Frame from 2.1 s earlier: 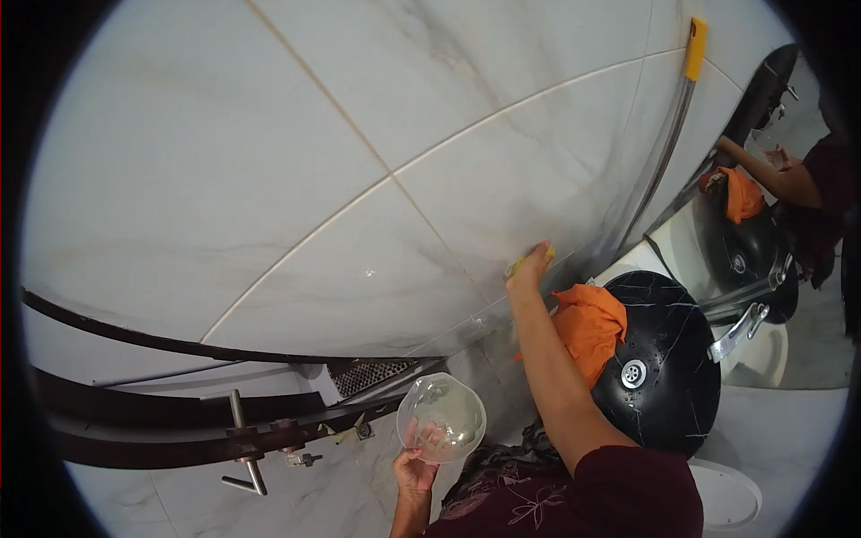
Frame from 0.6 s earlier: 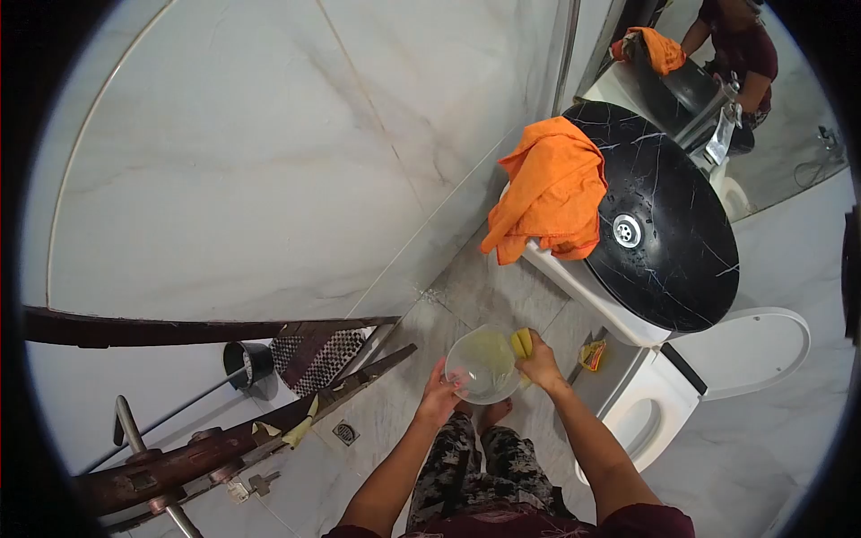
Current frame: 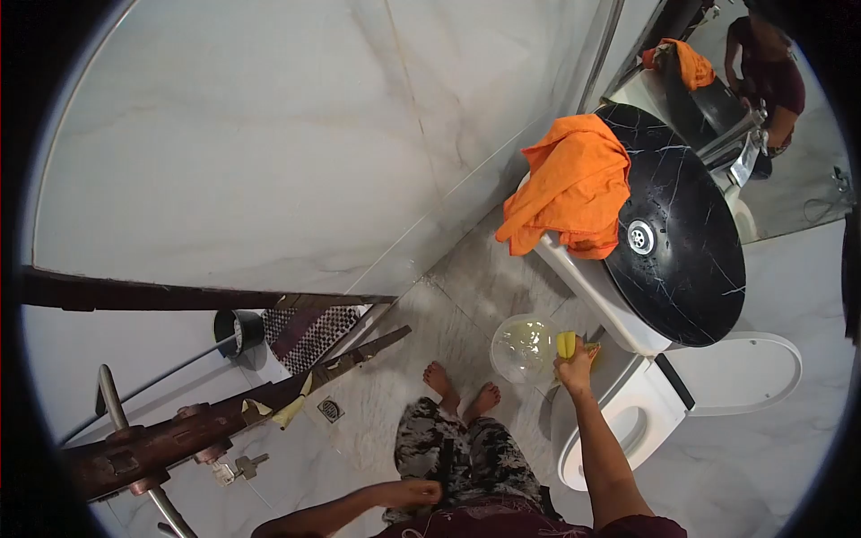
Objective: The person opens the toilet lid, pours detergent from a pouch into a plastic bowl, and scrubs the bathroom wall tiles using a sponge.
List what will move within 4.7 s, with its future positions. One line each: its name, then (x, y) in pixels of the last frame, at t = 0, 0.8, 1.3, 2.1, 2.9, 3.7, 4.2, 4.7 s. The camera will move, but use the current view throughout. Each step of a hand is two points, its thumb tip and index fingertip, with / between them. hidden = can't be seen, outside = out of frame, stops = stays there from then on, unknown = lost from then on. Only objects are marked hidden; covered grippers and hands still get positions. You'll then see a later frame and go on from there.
clear plastic bowl: (526, 350) (501, 336) (481, 310) (462, 290) (456, 280) (450, 280) (444, 286) (441, 293)
yellow sponge: (566, 344) (537, 324) (509, 300) (490, 278) (453, 280) (427, 232) (452, 174) (499, 183)
left hand: (439, 497)/(435, 501) (501, 481)/(507, 478) (476, 451)/(484, 449) (451, 304)/(437, 288) (447, 301)/(431, 280) (435, 305)/(426, 282) (431, 311)/(421, 288) (428, 318)/(417, 294)
right hand: (559, 359)/(568, 336) (535, 336)/(540, 316) (508, 311)/(513, 292) (487, 279)/(486, 262) (458, 284)/(452, 269) (435, 235)/(424, 232) (457, 179)/(463, 165) (491, 181)/(495, 174)

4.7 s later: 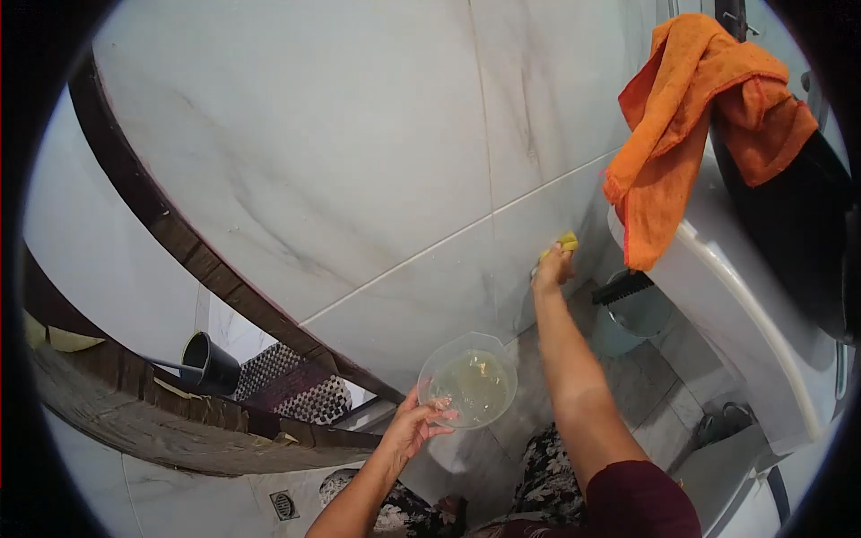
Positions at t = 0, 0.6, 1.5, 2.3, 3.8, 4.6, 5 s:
clear plastic bowl: (467, 381) (465, 384) (463, 385) (468, 384) (445, 381) (450, 384) (462, 381)
yellow sponge: (566, 243) (545, 270) (536, 129) (626, 166) (253, 263) (437, 388) (449, 352)
left hand: (437, 413)/(429, 378) (434, 416)/(429, 380) (430, 416)/(426, 379) (438, 414)/(436, 381) (423, 414)/(411, 382) (432, 417)/(419, 388) (440, 405)/(430, 379)
right hand: (558, 239)/(562, 232) (536, 270)/(543, 262) (542, 145)/(554, 127) (615, 172)/(627, 167) (293, 271)/(270, 266) (454, 389)/(437, 375) (443, 358)/(443, 352)

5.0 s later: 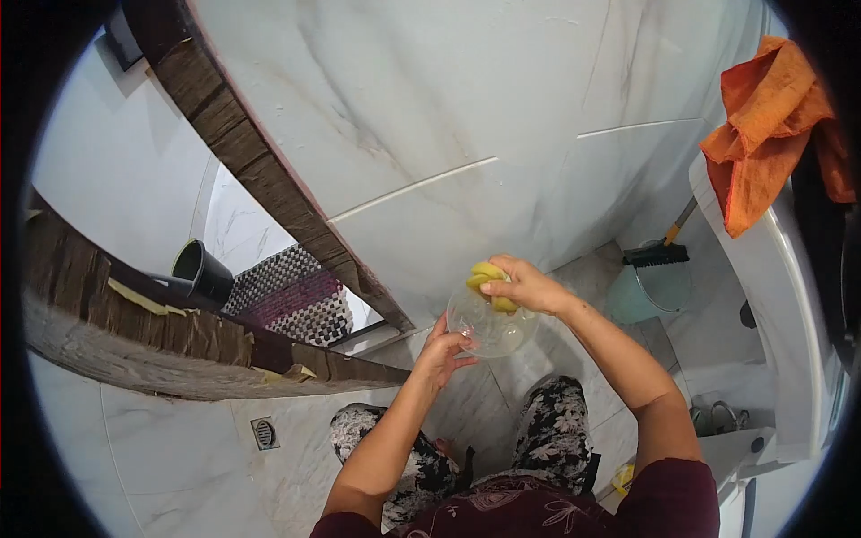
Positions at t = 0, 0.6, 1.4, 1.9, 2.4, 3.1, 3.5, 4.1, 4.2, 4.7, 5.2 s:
clear plastic bowl: (491, 317) (510, 299) (499, 305) (500, 315) (492, 321) (481, 343) (480, 353) (477, 362) (477, 363) (479, 369) (475, 376)
yellow sponge: (491, 282) (502, 195) (592, 165) (571, 133) (634, 124) (559, 206) (540, 256) (454, 275) (483, 284) (410, 293) (503, 295)
pale green scouring pad: hidden hidden hidden hidden (607, 156) (531, 230) (512, 269) hidden hidden hidden hidden
left hand: (466, 341)/(453, 310) (481, 323)/(471, 294) (472, 331)/(462, 301) (472, 341)/(462, 309) (465, 348)/(454, 317) (460, 369)/(445, 334) (457, 384)/(448, 347) (451, 386)/(443, 353) (451, 389)/(444, 355) (453, 390)/(446, 354) (449, 400)/(441, 365)
right hand: (484, 288)/(482, 281) (515, 218)/(493, 179) (583, 177)/(606, 149) (570, 147)/(581, 129) (629, 127)/(643, 125) (549, 219)/(560, 210) (531, 257)/(548, 253) (465, 285)/(455, 280) (489, 292)/(482, 286) (428, 305)/(420, 301) (511, 294)/(511, 292)

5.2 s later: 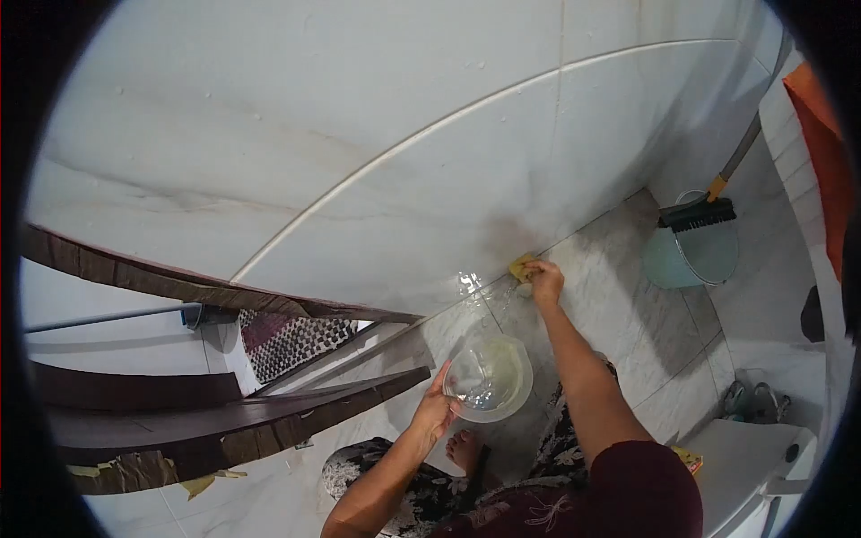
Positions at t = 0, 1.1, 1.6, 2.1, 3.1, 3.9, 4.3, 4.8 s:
clear plastic bowl: (487, 377) (488, 354) (494, 360) (499, 362) (512, 311) (496, 327) (512, 334) (509, 330)
yellow sponge: (521, 268) (579, 221) (605, 206) (686, 117) (503, 205) (666, 384) stops
yellow detergent pouch: (687, 460) (687, 460) (687, 460) (687, 460) (687, 460) (687, 460) (675, 467) (682, 405)
pale green scouring pad: hidden (564, 232) (591, 217) (665, 132) (504, 258) (641, 411) stops
left hand: (457, 409)/(449, 365) (459, 388)/(448, 347) (463, 395)/(456, 352) (467, 396)/(460, 353) (489, 343)/(476, 299) (471, 363)/(466, 335) (496, 357)/(479, 340) (497, 350)/(477, 337)
right hand: (530, 265)/(530, 262) (572, 220)/(577, 213) (606, 204)/(610, 198) (680, 120)/(695, 112) (525, 242)/(519, 215) (685, 448)/(712, 426) (690, 468)/(692, 469) (701, 412)/(705, 408)

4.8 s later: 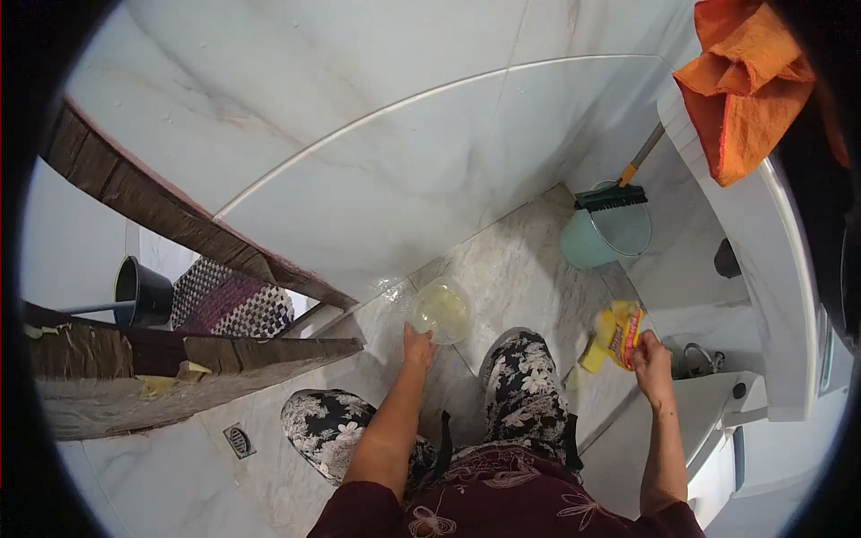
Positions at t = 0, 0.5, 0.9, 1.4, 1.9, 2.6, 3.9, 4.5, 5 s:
yellow detergent pouch: (619, 334) (477, 354) (455, 350) (470, 344) (470, 342) (470, 336) (617, 310) (653, 394) (653, 394)
left hand: (431, 330)/(410, 321) (457, 329)/(476, 345) (446, 338)/(463, 348) (459, 337)/(477, 341) (460, 337)/(476, 342) (458, 337)/(472, 342) (416, 330)/(400, 331) (426, 338)/(412, 330) (430, 344)/(415, 336)
right hand: (637, 351)/(640, 347) (504, 325)/(499, 324) (465, 351)/(469, 331) (474, 359)/(473, 340) (480, 356)/(476, 337) (484, 350)/(477, 336) (630, 325)/(630, 325) (620, 375)/(629, 361) (591, 388)/(594, 389)

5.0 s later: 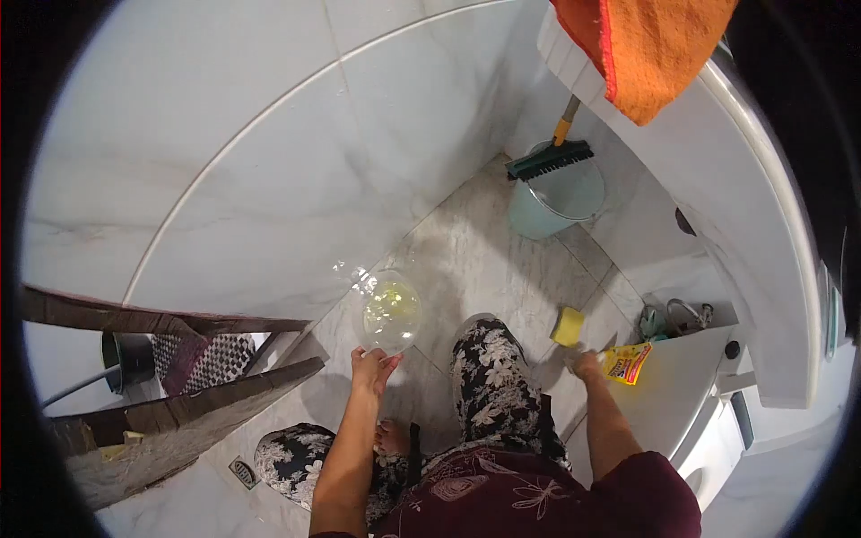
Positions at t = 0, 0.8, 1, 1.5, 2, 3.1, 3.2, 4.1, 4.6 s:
clear plastic bowl: (386, 311) (362, 293) (363, 285) (367, 272) (360, 284) (352, 285) (354, 286) (367, 295) (375, 301)
yellow sponge: (568, 325) (368, 270) (370, 264) (373, 266) (362, 285) (399, 169) (357, 117) (495, 78) (477, 203)
left hand: (383, 354)/(368, 347) (343, 329)/(335, 307) (346, 323)/(334, 300) (348, 321)/(338, 302) (339, 324)/(331, 307) (329, 328)/(327, 306) (332, 326)/(332, 303) (343, 336)/(337, 310) (348, 340)/(341, 312)
right hand: (572, 362)/(576, 362) (394, 290)/(376, 280) (381, 288)/(370, 279) (373, 285)/(366, 274) (353, 281)/(346, 269) (403, 169)/(417, 147) (355, 134)/(378, 92) (475, 88)/(501, 75) (513, 101)/(516, 95)

